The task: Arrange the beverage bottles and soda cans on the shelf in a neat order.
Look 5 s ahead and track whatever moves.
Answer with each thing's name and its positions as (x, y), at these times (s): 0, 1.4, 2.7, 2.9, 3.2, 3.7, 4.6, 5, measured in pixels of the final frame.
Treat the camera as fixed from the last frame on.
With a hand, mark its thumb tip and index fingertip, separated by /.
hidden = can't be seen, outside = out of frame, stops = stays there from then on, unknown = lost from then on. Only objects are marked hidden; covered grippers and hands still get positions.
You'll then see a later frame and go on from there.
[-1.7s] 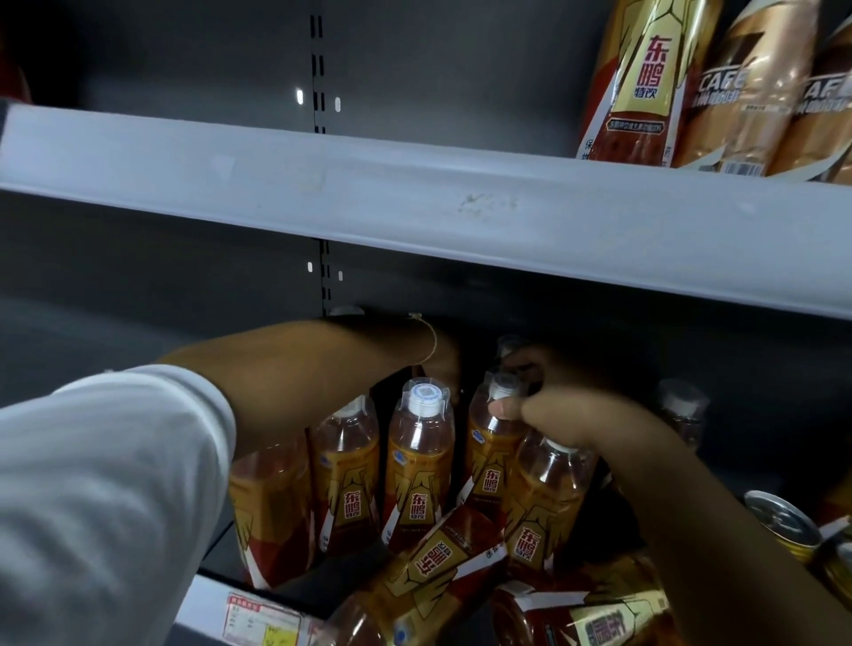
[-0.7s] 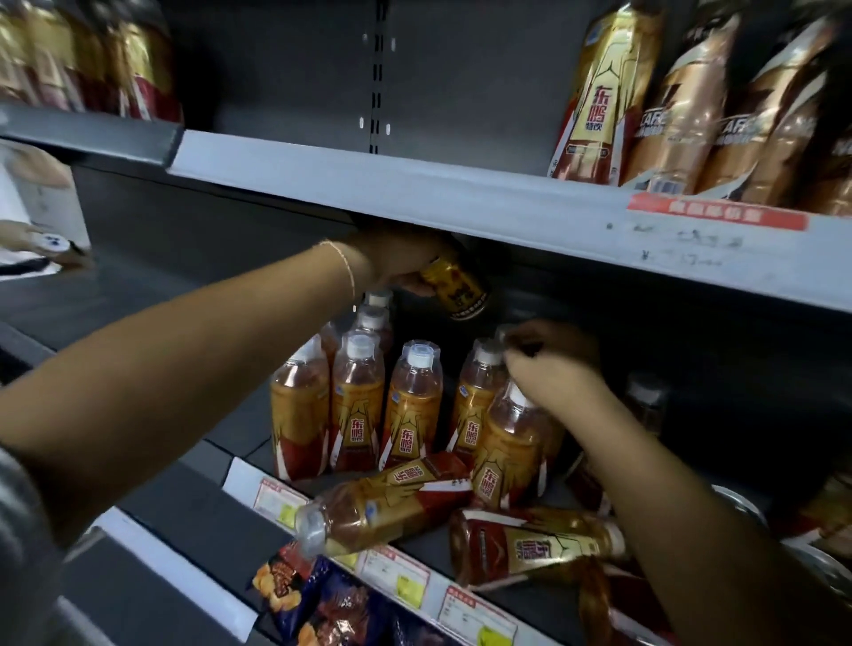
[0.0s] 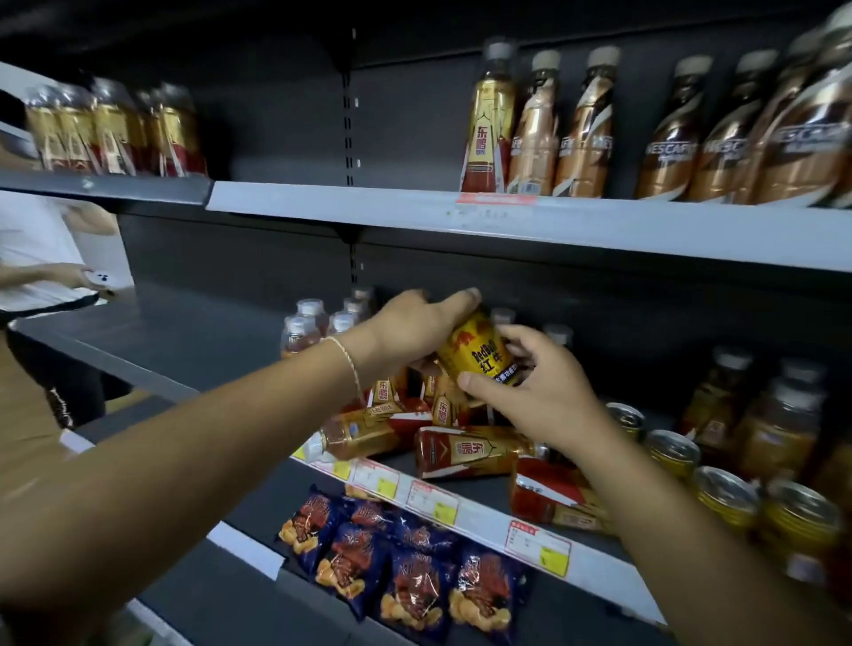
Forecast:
gold Red Bull can: (477, 352) hidden outside outside outside stops
left hand: (482, 287)/(455, 316) outside outside outside outside outside outside outside

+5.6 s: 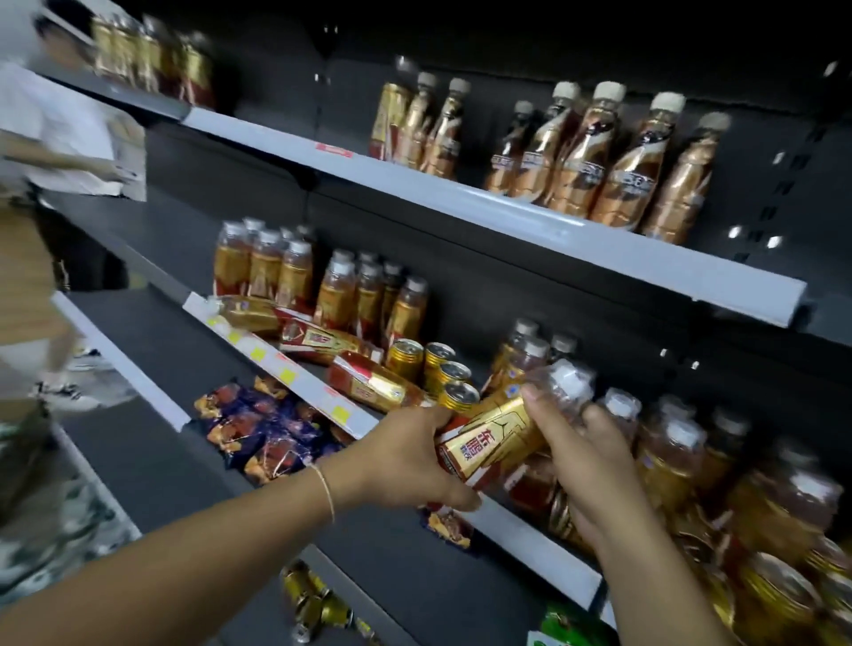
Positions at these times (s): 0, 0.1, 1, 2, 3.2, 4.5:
Dongpeng energy drink bottle: (513, 424) (458, 409) (334, 279) (333, 218) (338, 254) hidden
left hand: (479, 503)/(460, 451) (429, 485)/(414, 432) (326, 332)/(314, 308) (315, 225)/(319, 221) (297, 237)/(301, 246) (338, 253)/(348, 255)
right hand: (528, 394)/(530, 393) (472, 379)/(479, 378) (331, 255)/(351, 258) (343, 211)/(354, 216) (327, 263)/(345, 255) (391, 257)/(399, 250)

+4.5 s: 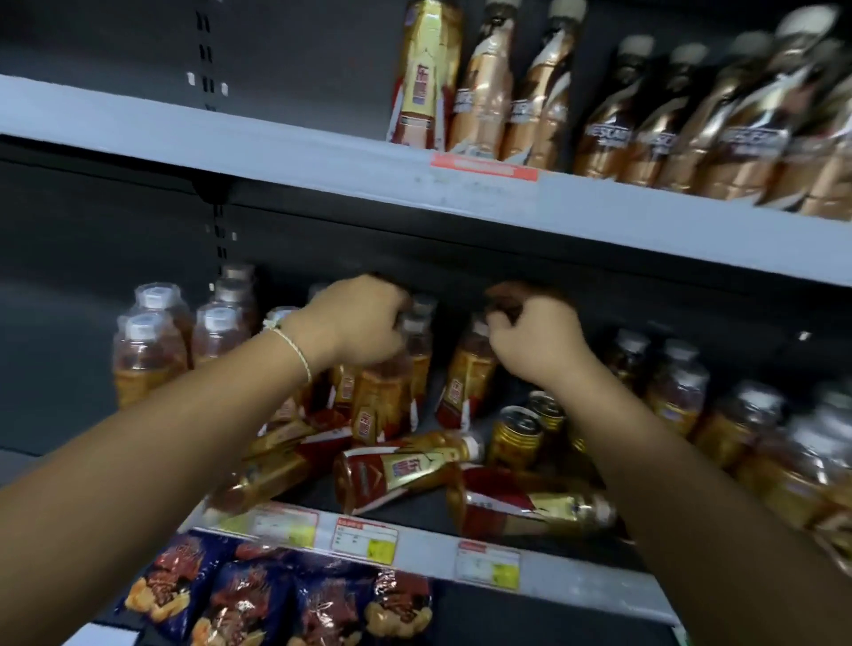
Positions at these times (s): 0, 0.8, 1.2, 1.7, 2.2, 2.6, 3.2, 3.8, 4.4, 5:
Dongpeng energy drink bottle: hidden (785, 495) (785, 495) (784, 492) outside (749, 466) (505, 427) (294, 288) (287, 237) (252, 271)
left hand: (395, 326)/(402, 321) (770, 495)/(755, 472) (747, 482)/(734, 482) (732, 501)/(713, 479) (846, 575)/(796, 502) (741, 531)/(705, 468) (490, 488)/(454, 418) (279, 334)/(243, 263) (239, 285)/(235, 289) (243, 292)/(227, 308)
right hand: (490, 311)/(485, 293) outside outside (772, 440)/(797, 458) (847, 414)/(848, 406) (728, 379)/(723, 386) (511, 326)/(502, 348) (360, 252)/(370, 265) (327, 223)/(348, 221) (263, 249)/(283, 247)

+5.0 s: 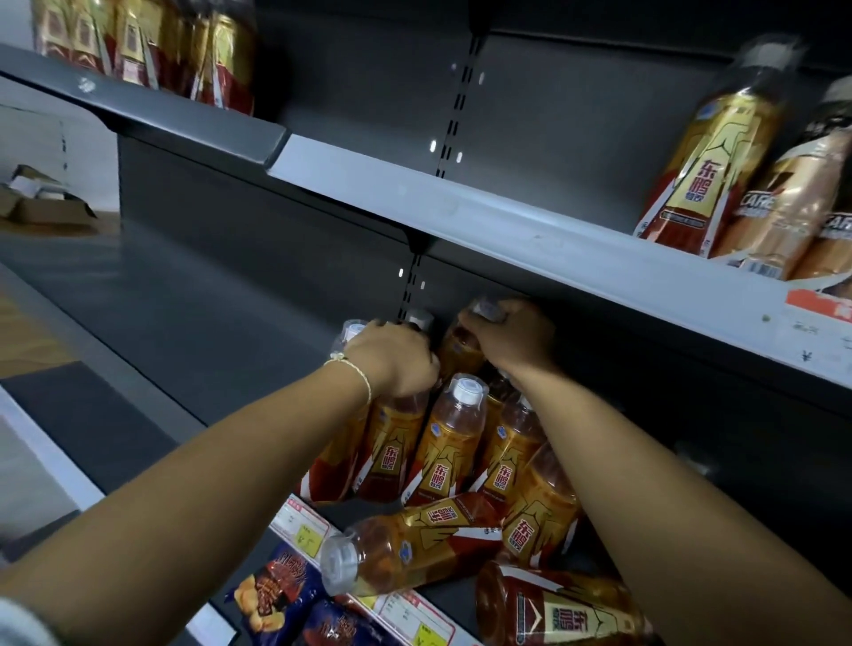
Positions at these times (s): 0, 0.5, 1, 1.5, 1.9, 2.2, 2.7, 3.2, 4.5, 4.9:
Dongpeng energy drink bottle: (466, 344) (450, 356) stops
Dongpeng energy drink bottle: (447, 442) (447, 442) (447, 442) (447, 442) (445, 437) (444, 435) (445, 409) stops
left hand: (435, 351)/(415, 361) (423, 350)/(410, 363) (424, 353)/(411, 366) (416, 331)/(421, 336) (378, 463)/(300, 374) (381, 469)/(328, 409) (382, 462)/(330, 409) (379, 461)/(327, 402) (341, 460)/(284, 403) (454, 466)/(472, 452)
right hand: (462, 311)/(478, 313) (441, 348)/(461, 358) (463, 324)/(472, 325) (445, 436)/(503, 401) (415, 470)/(460, 451) (415, 480)/(461, 449) (417, 442)/(456, 426) (428, 449)/(446, 438) (454, 447)/(454, 443) (537, 474)/(532, 460)

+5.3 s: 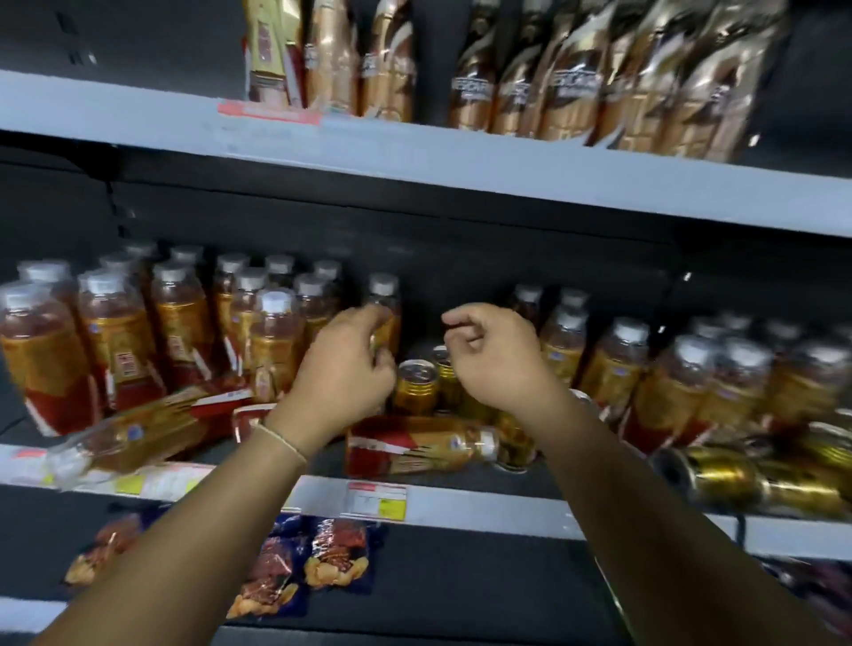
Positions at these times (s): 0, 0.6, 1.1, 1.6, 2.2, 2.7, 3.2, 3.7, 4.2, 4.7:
Dongpeng energy drink bottle: hidden (774, 364) (733, 392) (780, 379) (746, 400) (479, 398) (194, 310) (172, 324) (187, 340) (189, 336)
left hand: (379, 349)/(389, 314) (643, 400)/(636, 353) (694, 398)/(694, 366) (722, 427)/(720, 419) (773, 479)/(716, 411) (509, 444)/(482, 413) (205, 383)/(184, 331) (170, 402)/(153, 416) (183, 395)/(181, 398) (183, 394)/(176, 409)
right hand: (451, 331)/(440, 317) (709, 379)/(714, 339) (712, 396)/(744, 354) (755, 364)/(798, 335) (738, 344)/(731, 341) (499, 310)/(485, 345) (174, 296)/(222, 270) (158, 312)/(201, 273) (171, 320)/(213, 307) (171, 322)/(209, 317)

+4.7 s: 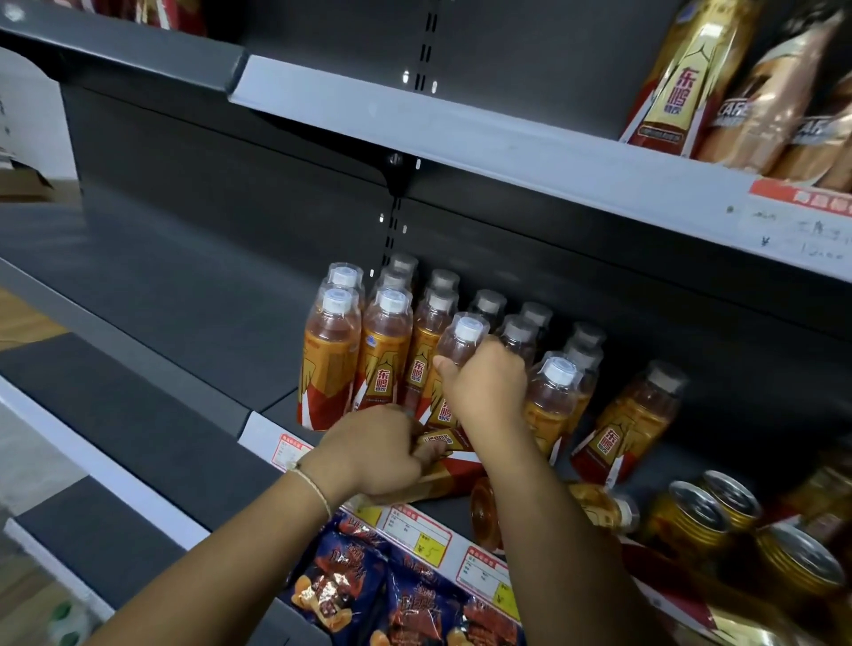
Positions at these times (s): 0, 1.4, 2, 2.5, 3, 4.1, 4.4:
gold Red Bull can: (687, 522) (691, 523) (735, 516) outside outside outside outside
left hand: (446, 441)/(419, 444) (690, 529)/(685, 461) (764, 501)/(735, 436) outside outside outside outside
right hand: (440, 354)/(471, 357) outside/(849, 543) outside/(849, 534) outside outside outside outside

